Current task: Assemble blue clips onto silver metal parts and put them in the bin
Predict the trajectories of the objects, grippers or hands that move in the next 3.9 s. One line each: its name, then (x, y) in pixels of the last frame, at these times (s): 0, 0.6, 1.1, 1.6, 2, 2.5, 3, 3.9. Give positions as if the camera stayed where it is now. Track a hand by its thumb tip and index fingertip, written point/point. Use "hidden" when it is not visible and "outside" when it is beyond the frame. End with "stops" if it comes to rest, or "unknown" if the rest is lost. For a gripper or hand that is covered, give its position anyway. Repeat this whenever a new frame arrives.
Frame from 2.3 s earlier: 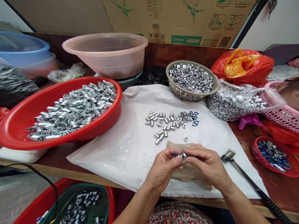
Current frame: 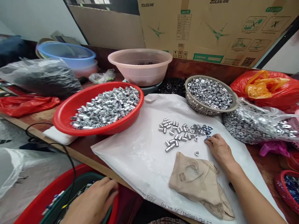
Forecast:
silver metal cylinder: (168, 149) (184, 162) (193, 176) (192, 188) (189, 166) (195, 171) (196, 178) (183, 162)
blue clip: (207, 143) (195, 164) (200, 179) (199, 184) (192, 162) (200, 169) (203, 179) (188, 160)
round silver cap: (197, 153) (197, 153) (197, 153) (197, 153) (196, 150) (201, 171) (201, 176) hidden
left hand: (116, 191)/(117, 196) (186, 164)/(187, 162) (196, 169)/(199, 176) (195, 186)/(206, 181) (193, 167)/(194, 161) (198, 175)/(196, 167) (200, 183)/(196, 174) (185, 156)/(183, 150)
right hand: (206, 140)/(206, 142) (195, 169)/(191, 160) (199, 183)/(195, 172) (197, 192)/(188, 182) (198, 152)/(195, 149) (202, 175)/(196, 164) (200, 180)/(196, 171) (193, 137)/(191, 136)

